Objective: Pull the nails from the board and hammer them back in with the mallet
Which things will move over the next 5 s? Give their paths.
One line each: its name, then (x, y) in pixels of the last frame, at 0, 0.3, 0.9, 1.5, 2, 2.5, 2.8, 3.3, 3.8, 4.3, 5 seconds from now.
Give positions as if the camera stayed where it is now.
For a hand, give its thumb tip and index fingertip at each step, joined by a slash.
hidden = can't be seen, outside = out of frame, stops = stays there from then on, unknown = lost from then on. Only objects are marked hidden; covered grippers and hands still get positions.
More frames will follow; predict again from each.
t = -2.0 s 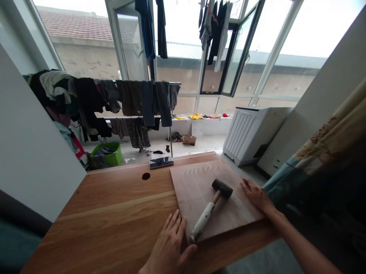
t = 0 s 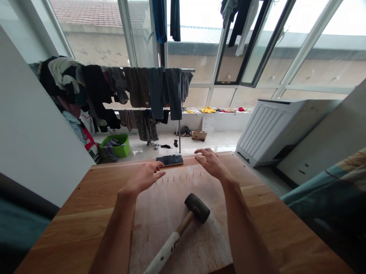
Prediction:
small steel nail: (186, 176) (186, 176) (186, 176) (186, 176) (180, 173) hidden hidden hidden hidden hidden hidden
small steel nail: (193, 174) (193, 174) (193, 174) (185, 172) hidden hidden hidden hidden hidden hidden hidden
small steel nail: (200, 174) (200, 174) (191, 173) hidden hidden hidden hidden hidden hidden hidden hidden
left hand: (166, 169)/(165, 167) (162, 180)/(164, 175) (161, 178)/(167, 177) (165, 175)/(169, 174) (170, 174)/(173, 177) (174, 174)/(177, 178) (171, 181)/(169, 184) (165, 185)/(166, 188) (165, 185)/(164, 188) (167, 177)/(169, 171) outside/(144, 250)
right hand: (195, 156)/(194, 153) (192, 169)/(189, 163) (193, 176)/(189, 173) (189, 174)/(185, 173) (183, 175)/(181, 178) (180, 173)/(178, 177) (175, 182)/(173, 184) (173, 187)/(168, 191) (165, 185)/(161, 186) (172, 176)/(167, 170) (223, 202)/(220, 192)

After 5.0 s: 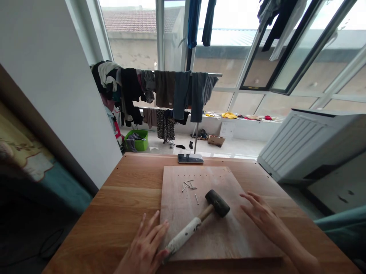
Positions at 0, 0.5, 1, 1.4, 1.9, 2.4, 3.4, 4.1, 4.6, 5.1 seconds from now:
square wooden board: (206, 207) (206, 207) (131, 209) (135, 208) (177, 206) (195, 207) stops
rubber mallet with white grip: (200, 218) (200, 218) (200, 218) (200, 218) (200, 218) (187, 215) hidden (148, 200) (146, 200) (159, 188)
small steel nail: hidden hidden hidden hidden hidden hidden (181, 184) (174, 170) (171, 178) (172, 177)
left hand: (165, 251)/(171, 224) (145, 248)/(149, 222) (67, 236)/(76, 219) (83, 236)/(87, 219) (137, 253)/(138, 225) (166, 233)/(168, 224) unknown
right hand: (242, 203)/(239, 195) (235, 230)/(232, 214) (169, 246)/(164, 222) (169, 236)/(166, 219) (218, 224)/(215, 218) (240, 222)/(235, 217) (186, 187)/(180, 184) (177, 174)/(174, 172) (173, 176)/(169, 172) (174, 178)/(170, 163)

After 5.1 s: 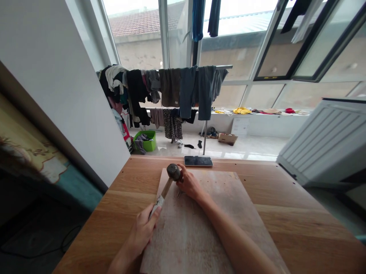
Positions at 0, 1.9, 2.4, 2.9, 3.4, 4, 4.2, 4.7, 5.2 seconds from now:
rubber mallet with white grip: (163, 195) hidden (163, 193) (169, 193) (174, 194) (167, 192) (168, 192) (170, 192) (173, 192)
small steel nail: hidden hidden hidden hidden hidden hidden (185, 193) (188, 177) (188, 178)
right hand: (180, 182)/(176, 166) (185, 179)/(179, 175) (184, 179)/(181, 169) (186, 181)/(182, 168) (186, 181)/(181, 169) (191, 209)/(188, 212) (191, 204)/(188, 206) (190, 180)/(187, 175) (190, 181)/(185, 172)

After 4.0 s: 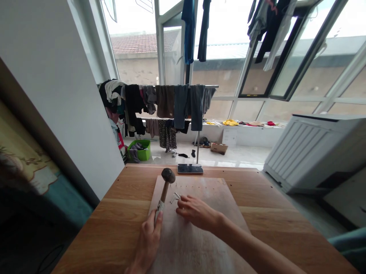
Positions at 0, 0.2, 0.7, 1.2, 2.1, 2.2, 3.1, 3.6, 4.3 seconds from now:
rubber mallet with white grip: (162, 199) (163, 199) (165, 199) (167, 198) (171, 200) (164, 203) (158, 204) (160, 204) (168, 200)
small steel nail: hidden (179, 199) (182, 184) stops
left hand: (162, 211)/(164, 213) (161, 211)/(165, 215) (163, 213)/(164, 215) (164, 211)/(165, 214) (166, 214)/(167, 216) (160, 217)/(161, 216) (156, 219)/(157, 218) (157, 218)/(158, 218) (167, 214)/(166, 218)
right hand: (184, 213)/(181, 217) (184, 208)/(181, 211) (183, 187)/(181, 182) (183, 188)/(179, 179) (185, 188)/(181, 178) (185, 188)/(183, 184) (191, 187)/(187, 182) (190, 187)/(184, 181) (188, 187)/(185, 177)

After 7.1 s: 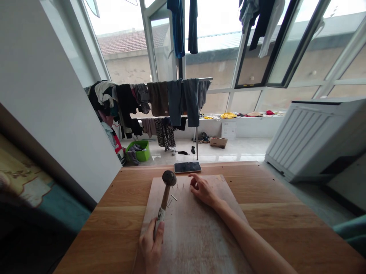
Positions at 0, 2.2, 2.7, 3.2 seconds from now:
rubber mallet with white grip: (164, 205) (153, 212) (170, 205) (188, 197)
small steel nail: (174, 198) (197, 184) (197, 185) (201, 182)
left hand: (162, 220)/(164, 225) (151, 230)/(153, 227) (170, 222)/(170, 225) (187, 210)/(184, 208)
right hand: (192, 186)/(188, 178) (200, 187)/(197, 186) (200, 187)/(195, 178) (206, 184)/(200, 172)

